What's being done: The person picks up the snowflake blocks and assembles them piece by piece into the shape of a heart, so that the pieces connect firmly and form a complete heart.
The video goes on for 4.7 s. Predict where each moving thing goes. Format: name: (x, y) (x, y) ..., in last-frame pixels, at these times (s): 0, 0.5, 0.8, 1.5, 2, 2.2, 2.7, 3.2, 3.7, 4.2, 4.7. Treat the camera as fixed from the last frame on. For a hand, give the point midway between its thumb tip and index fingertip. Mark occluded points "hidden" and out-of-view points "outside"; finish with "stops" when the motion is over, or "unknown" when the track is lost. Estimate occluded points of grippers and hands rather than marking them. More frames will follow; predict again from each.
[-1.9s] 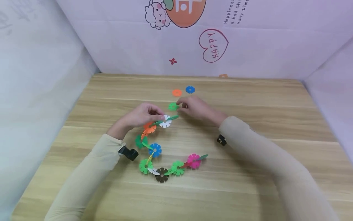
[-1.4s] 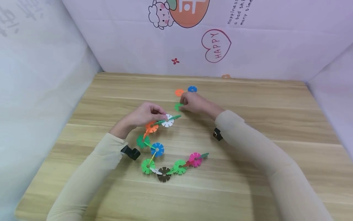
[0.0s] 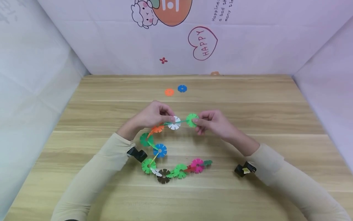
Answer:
multicolored snowflake block chain: (159, 150) (157, 152) (157, 153) (150, 151) stops
light green snowflake block: (192, 120) (190, 121) (188, 121) (182, 121) (176, 119) (175, 119) (175, 119) (176, 119) (177, 119) (179, 120) (181, 122)
blue snowflake block: (183, 88) (183, 88) (183, 88) (183, 88) (183, 88) (183, 88) (181, 88) (186, 92) (189, 113) (189, 119) (191, 120)
left hand: (178, 121) (176, 122) (176, 123) (170, 121) (164, 121) (163, 121) (163, 121) (165, 121) (166, 121) (167, 122) (168, 123)
right hand: (197, 124) (195, 124) (193, 125) (188, 125) (189, 104) (188, 95) (185, 86) (190, 93) (197, 113) (198, 120) (196, 123)

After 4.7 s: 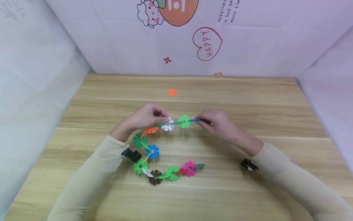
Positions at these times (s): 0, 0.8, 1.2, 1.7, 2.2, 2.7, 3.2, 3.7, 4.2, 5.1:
multicolored snowflake block chain: (152, 151) (149, 150) (148, 130) (145, 115) (132, 115) (138, 103) (134, 98) (137, 96) (142, 95) (150, 96)
light green snowflake block: (185, 122) (184, 124) (185, 115) (177, 119) (163, 119) (163, 119) (160, 114) (162, 112) (168, 110) (178, 111)
blue snowflake block: (195, 120) (193, 124) (194, 116) (182, 122) (168, 120) (166, 128) (162, 122) (163, 121) (171, 118) (181, 118)
orange snowflake block: (172, 92) (172, 92) (172, 92) (172, 92) (172, 92) (172, 92) (172, 92) (171, 93) (184, 112) (185, 127)
left hand: (172, 123) (171, 122) (167, 111) (186, 133) (167, 127) (164, 120) (161, 115) (163, 114) (168, 112) (178, 113)
right hand: (200, 124) (197, 127) (198, 121) (187, 129) (173, 128) (169, 133) (182, 100) (176, 93) (189, 117) (188, 132)

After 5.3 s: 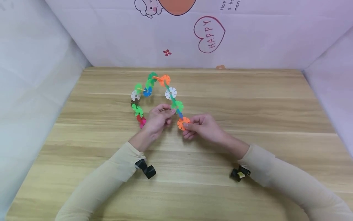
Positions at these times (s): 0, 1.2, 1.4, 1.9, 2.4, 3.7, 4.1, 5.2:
multicolored snowflake block chain: (148, 91) (158, 86) (157, 86) (161, 82) (163, 78) (173, 66) (171, 63) (173, 60)
light green snowflake block: (178, 106) (180, 112) (180, 111) (185, 108) (188, 106) (190, 98) (190, 97) (192, 95)
blue snowflake block: (180, 114) (180, 121) (180, 120) (186, 116) (189, 115) (188, 107) (187, 107) (189, 104)
orange snowflake block: (184, 123) (181, 129) (181, 127) (186, 124) (189, 123) (184, 115) (184, 114) (184, 112)
left hand: (178, 109) (181, 112) (177, 111) (141, 103) (156, 113) (175, 106) (175, 105) (175, 102)
right hand: (187, 128) (188, 132) (189, 131) (195, 128) (198, 126) (190, 119) (189, 119) (188, 116)

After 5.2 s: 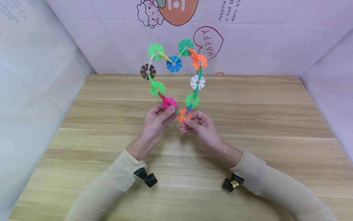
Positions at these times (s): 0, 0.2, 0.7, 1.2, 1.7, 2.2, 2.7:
multicolored snowflake block chain: (174, 67) (174, 68) (174, 68) (177, 67) (179, 68) (181, 77) (185, 86)
light green snowflake block: (192, 100) (192, 100) (192, 100) (191, 99) (193, 100) (192, 107) (196, 114)
blue snowflake block: (189, 109) (189, 107) (190, 109) (187, 107) (188, 109) (188, 115) (192, 121)
orange snowflake block: (184, 116) (183, 115) (184, 116) (181, 114) (183, 115) (183, 121) (187, 127)
left hand: (175, 106) (175, 105) (176, 108) (175, 105) (175, 106) (174, 112) (178, 119)
right hand: (188, 120) (188, 120) (189, 119) (187, 119) (188, 121) (200, 111) (205, 117)

